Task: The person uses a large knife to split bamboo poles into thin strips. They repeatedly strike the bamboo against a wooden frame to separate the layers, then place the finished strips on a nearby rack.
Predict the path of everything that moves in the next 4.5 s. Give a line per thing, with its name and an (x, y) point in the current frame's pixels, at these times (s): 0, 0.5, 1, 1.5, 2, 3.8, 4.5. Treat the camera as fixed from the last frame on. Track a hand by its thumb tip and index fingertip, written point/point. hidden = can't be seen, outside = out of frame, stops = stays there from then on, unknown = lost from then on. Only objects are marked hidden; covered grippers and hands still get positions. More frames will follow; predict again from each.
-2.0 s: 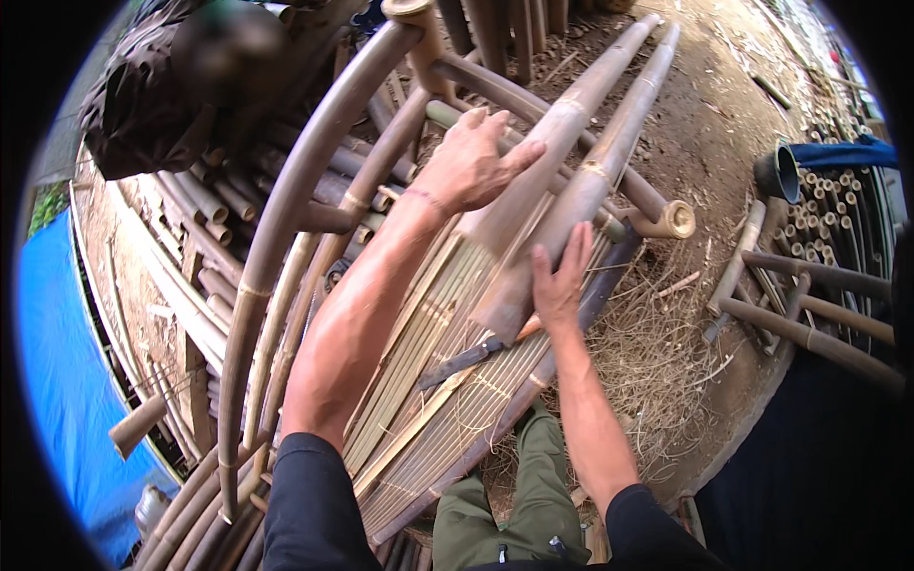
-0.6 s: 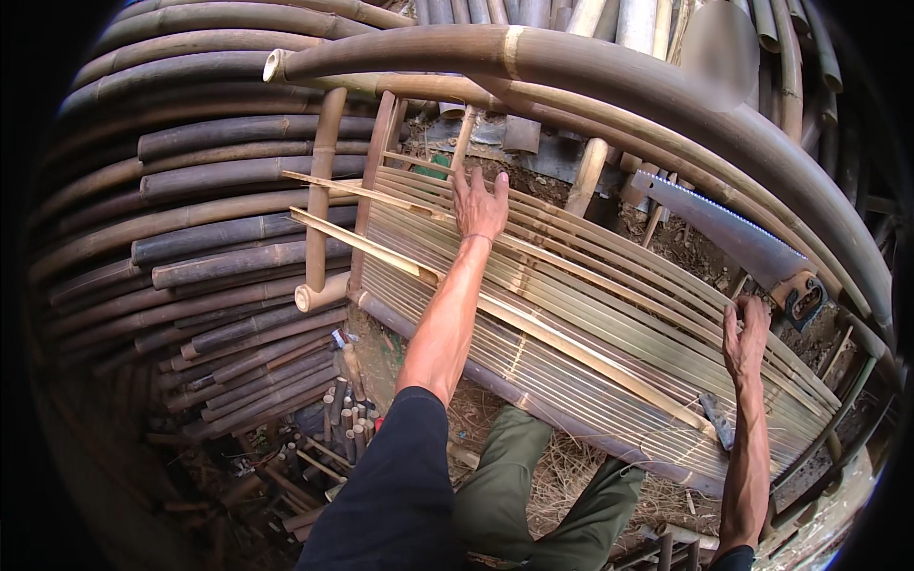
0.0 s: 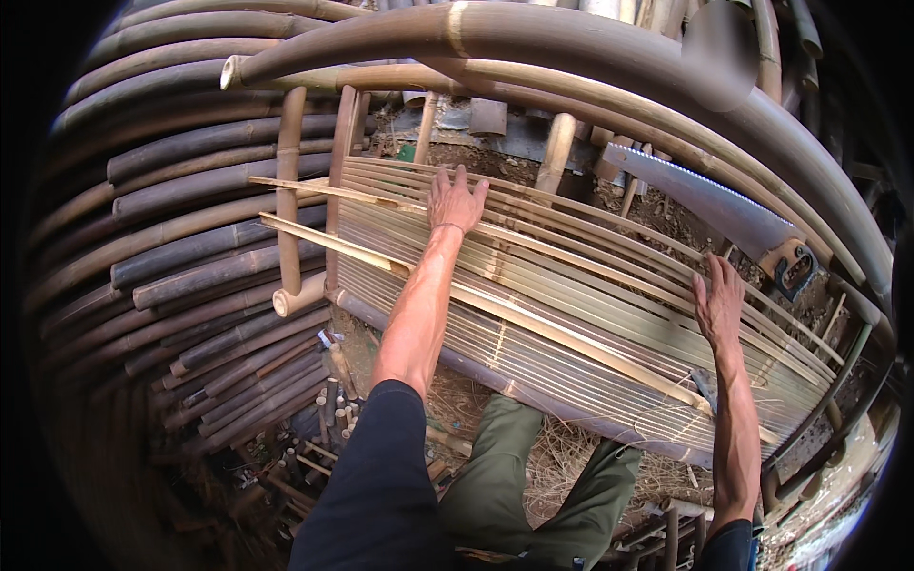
large knife with wooden handle: (706, 388) (706, 388) (706, 388) (706, 388) (704, 400) outside outside
long thin bamboo strip: (543, 250) (543, 250) (543, 250) (543, 250) (634, 266) hidden outside
left hand: (483, 182)/(459, 166) (524, 206)/(522, 167) (637, 238)/(629, 225) (652, 239)/(650, 222) (648, 304)/(645, 295) unknown
right hand: (699, 278)/(711, 256) (694, 283)/(706, 266) (787, 325)/(796, 327) (767, 376)/(783, 361) (710, 445)/(728, 431) outside outside

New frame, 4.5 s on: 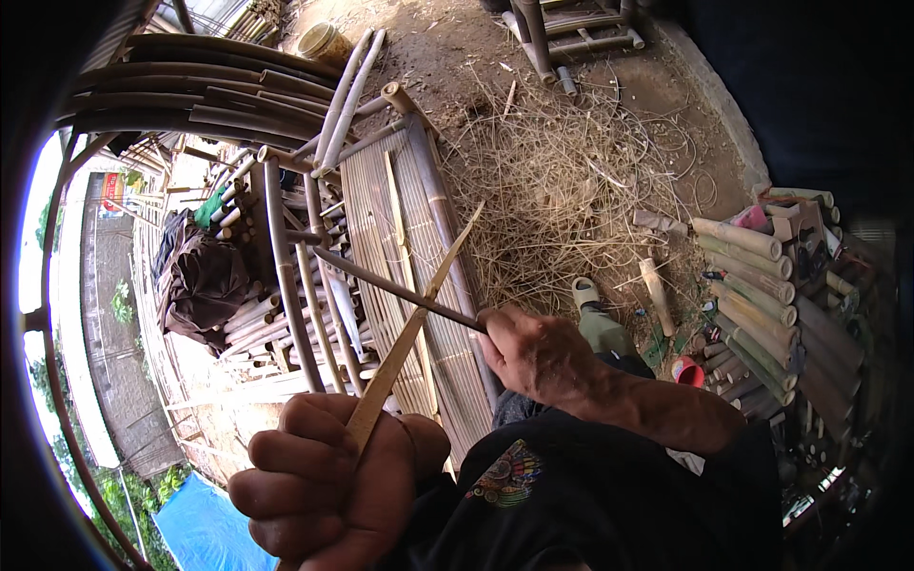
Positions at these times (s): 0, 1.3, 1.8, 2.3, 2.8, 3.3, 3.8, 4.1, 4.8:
large knife with wooden handle: (414, 297) (514, 255) (533, 194) (558, 161) (537, 164) (557, 163) (579, 157) (577, 121) (402, 232)
long thin bamboo strip: (407, 337) hidden hidden (511, 101) (540, 109) (540, 130) (514, 133) (503, 207) (421, 168)
right hand: (484, 341)/(492, 327) (538, 285)/(544, 283) (562, 235)/(567, 232) (575, 201)/(579, 198) (566, 188)/(575, 191) (565, 188)/(573, 194) (569, 163)/(561, 181) (557, 148)/(553, 157) (460, 241)/(481, 212)

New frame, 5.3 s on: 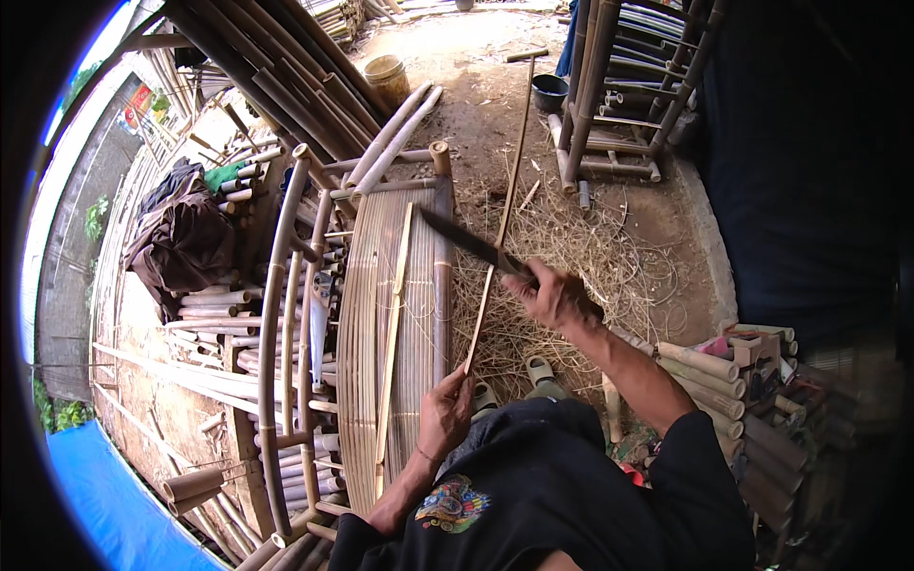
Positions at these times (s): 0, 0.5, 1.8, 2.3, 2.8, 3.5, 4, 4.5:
large knife with wooden handle: (500, 260) (517, 261) (516, 238) (531, 265) (587, 158) (578, 184) (524, 271) (569, 200)
long thin bamboo strip: (501, 236) (516, 239) (526, 217) (534, 231) (552, 242) (520, 230) (549, 225) (549, 251)
left hand: (470, 379)/(468, 366) (477, 398)/(476, 383) (495, 316)/(503, 303) (499, 350)/(503, 334) (471, 419)/(483, 403) (466, 358)/(482, 349) (498, 340)/(511, 323) (474, 395)/(494, 379)
right hand: (501, 294)/(523, 290) (532, 272)/(553, 271) (530, 284)/(548, 285) (544, 270)/(558, 269) (612, 193)/(622, 203) (599, 217)/(611, 225) (549, 266)/(574, 262) (589, 221)/(608, 226)

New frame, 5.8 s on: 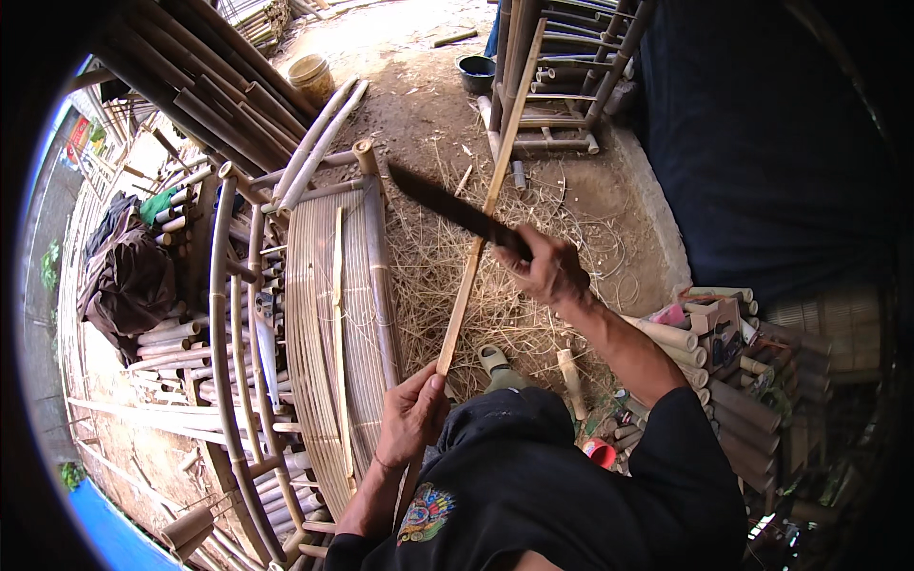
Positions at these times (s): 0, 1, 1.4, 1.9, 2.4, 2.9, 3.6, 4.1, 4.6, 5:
large knife with wooden handle: (476, 221) (671, 155) (431, 270) (488, 210) (421, 330) (498, 291) (611, 197) (465, 351) (517, 273) (652, 200)
long thin bamboo strip: (476, 250) (444, 261) (228, 182) (415, 311) (451, 268) (502, 272) (496, 272) (489, 286) (494, 295) (542, 316)
left hand: (439, 374)/(452, 359) (345, 468)/(358, 459) (309, 197)/(300, 175) (403, 402)/(375, 366) (420, 385)/(421, 371) (447, 402)/(446, 389) (408, 450)/(414, 443) (457, 379)/(468, 373) (421, 447)/(431, 428) (379, 511)/(393, 498)
right hand: (487, 276)/(514, 264) (665, 139)/(655, 165) (425, 298)/(418, 303) (461, 217)/(463, 229) (437, 348)/(464, 326) (510, 312)/(537, 312) (615, 237)/(624, 253) (480, 368)/(505, 363) (537, 298)/(557, 309) (652, 226)/(663, 243)

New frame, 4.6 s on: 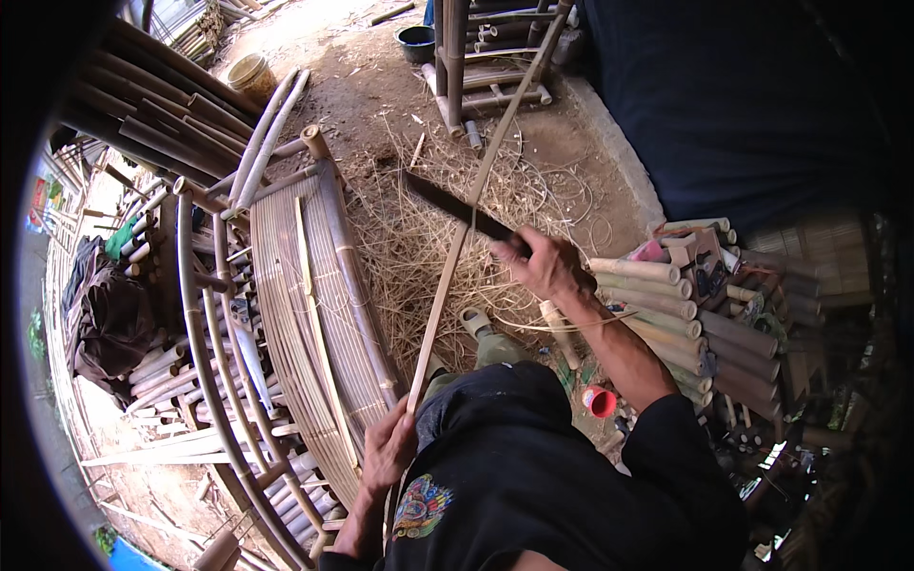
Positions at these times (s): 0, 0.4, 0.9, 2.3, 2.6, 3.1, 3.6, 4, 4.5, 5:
large knife with wooden handle: (478, 220) (610, 127) (643, 129) (587, 139) (457, 309) (500, 244) (615, 162) (512, 197) (476, 192) (479, 230)
long thin bamboo strip: (457, 246) (513, 262) (514, 264) (501, 244) (467, 215) (490, 231) (535, 265) (481, 251) (478, 210) (481, 211)
left hand: (409, 421)/(417, 400) (382, 498)/(394, 481) (385, 485)/(389, 461) (381, 461)/(388, 462) (427, 346)/(444, 367) (415, 406)/(425, 427) (380, 477)/(379, 494) (442, 345)/(459, 336) (447, 327)/(462, 340) (433, 356)/(434, 358)
right hand: (503, 241)/(528, 251) (614, 153)/(629, 171) (646, 152)/(660, 174) (599, 169)/(615, 183) (473, 324)/(502, 307) (514, 261)/(542, 257) (607, 153)/(598, 174) (485, 213)/(486, 225) (489, 227)/(512, 222) (485, 248)/(511, 235)

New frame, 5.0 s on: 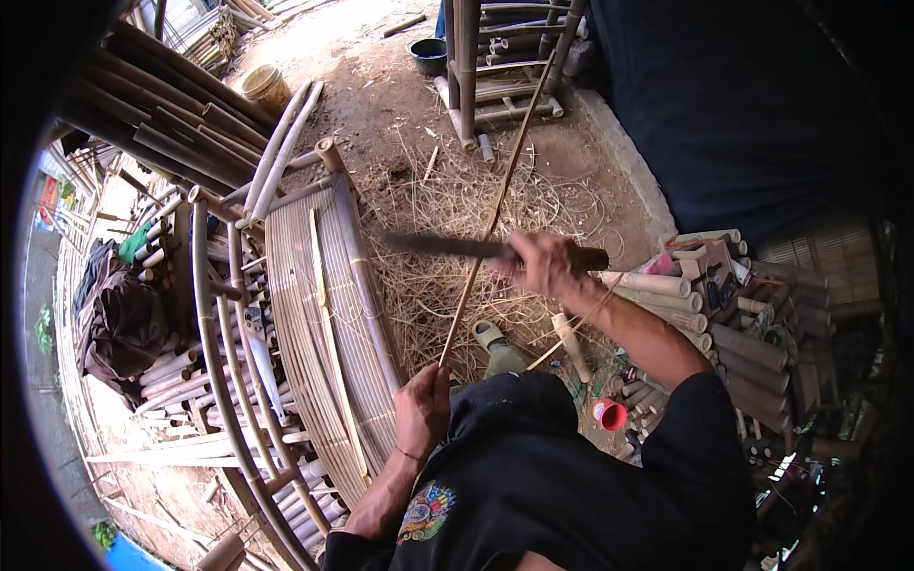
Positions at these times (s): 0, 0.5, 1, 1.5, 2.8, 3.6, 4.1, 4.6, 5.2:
large knife with wooden handle: (488, 250) (525, 193) (591, 135) (457, 304) (576, 194) (436, 324) (440, 252) (459, 254) (527, 111)
long thin bamboo strip: (490, 231) (505, 260) (512, 283) (489, 216) (496, 259) (427, 239) (438, 243) (457, 233) (489, 264)
left hand: (443, 371)/(444, 373) (430, 425)/(429, 421) (395, 473)/(396, 469) (438, 370)/(442, 349) (426, 444)/(424, 421) (423, 343)/(423, 331) (434, 366)/(429, 350) (446, 383)/(441, 362) (448, 457)/(448, 448)
right hand: (494, 268)/(519, 255) (541, 216)/(562, 217) (613, 160)/(628, 170) (477, 309)/(503, 287) (563, 186)/(560, 198) (449, 330)/(471, 306) (453, 288)/(477, 278) (474, 258)/(497, 251) (549, 121)/(560, 134)

